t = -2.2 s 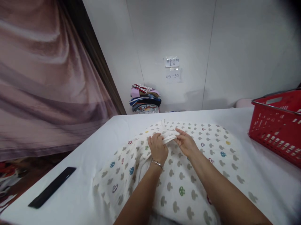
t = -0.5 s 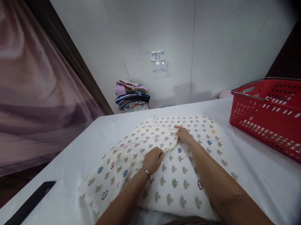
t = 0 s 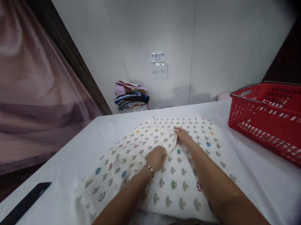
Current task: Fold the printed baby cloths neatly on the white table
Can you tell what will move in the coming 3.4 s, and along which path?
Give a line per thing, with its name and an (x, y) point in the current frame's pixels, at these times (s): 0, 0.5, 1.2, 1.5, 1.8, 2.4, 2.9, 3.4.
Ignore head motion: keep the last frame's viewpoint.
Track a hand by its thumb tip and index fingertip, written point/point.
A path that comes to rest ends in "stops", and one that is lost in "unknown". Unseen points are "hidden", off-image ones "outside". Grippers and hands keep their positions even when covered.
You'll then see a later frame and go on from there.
cream mushroom-print baby cloth: (164, 165) (165, 165) (165, 165) (165, 164) (166, 165) (163, 165) (154, 169) (142, 169)
left hand: (166, 155)/(166, 152) (172, 147)/(171, 147) (172, 147)/(172, 148) (172, 147)/(172, 149) (172, 151)/(170, 149) (155, 158)/(158, 152) (113, 164)/(118, 157) (106, 182)/(110, 175)
right hand: (176, 131)/(173, 128) (176, 132)/(173, 127) (176, 133)/(174, 127) (175, 132)/(174, 127) (175, 134)/(174, 128) (172, 132)/(170, 127) (147, 115)/(146, 112) (124, 97)/(119, 93)

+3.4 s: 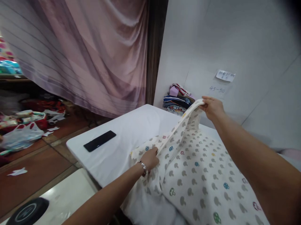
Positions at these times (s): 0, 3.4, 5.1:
cream mushroom-print baby cloth: (198, 174) (159, 144) (169, 148)
left hand: (155, 160)/(158, 157) (116, 124)/(115, 124) (132, 118)/(130, 117)
right hand: (203, 102)/(202, 98) (159, 107)/(162, 102) (167, 136)/(169, 132)

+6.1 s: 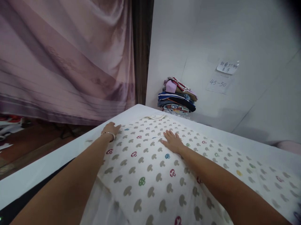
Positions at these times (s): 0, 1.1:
cream mushroom-print baby cloth: (179, 166) (188, 166)
right hand: (162, 140)/(164, 133) (155, 157)/(156, 143)

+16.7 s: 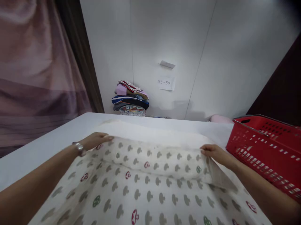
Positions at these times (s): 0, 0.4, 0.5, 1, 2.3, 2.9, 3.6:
cream mushroom-print baby cloth: (155, 175) (155, 162) (155, 162) (155, 160) (155, 161) (156, 164) (172, 192)
right hand: (200, 151)/(200, 155) (188, 134)/(186, 134) (187, 133)/(185, 133) (181, 132)/(180, 133) (180, 130)/(180, 131) (170, 170)/(164, 163) outside

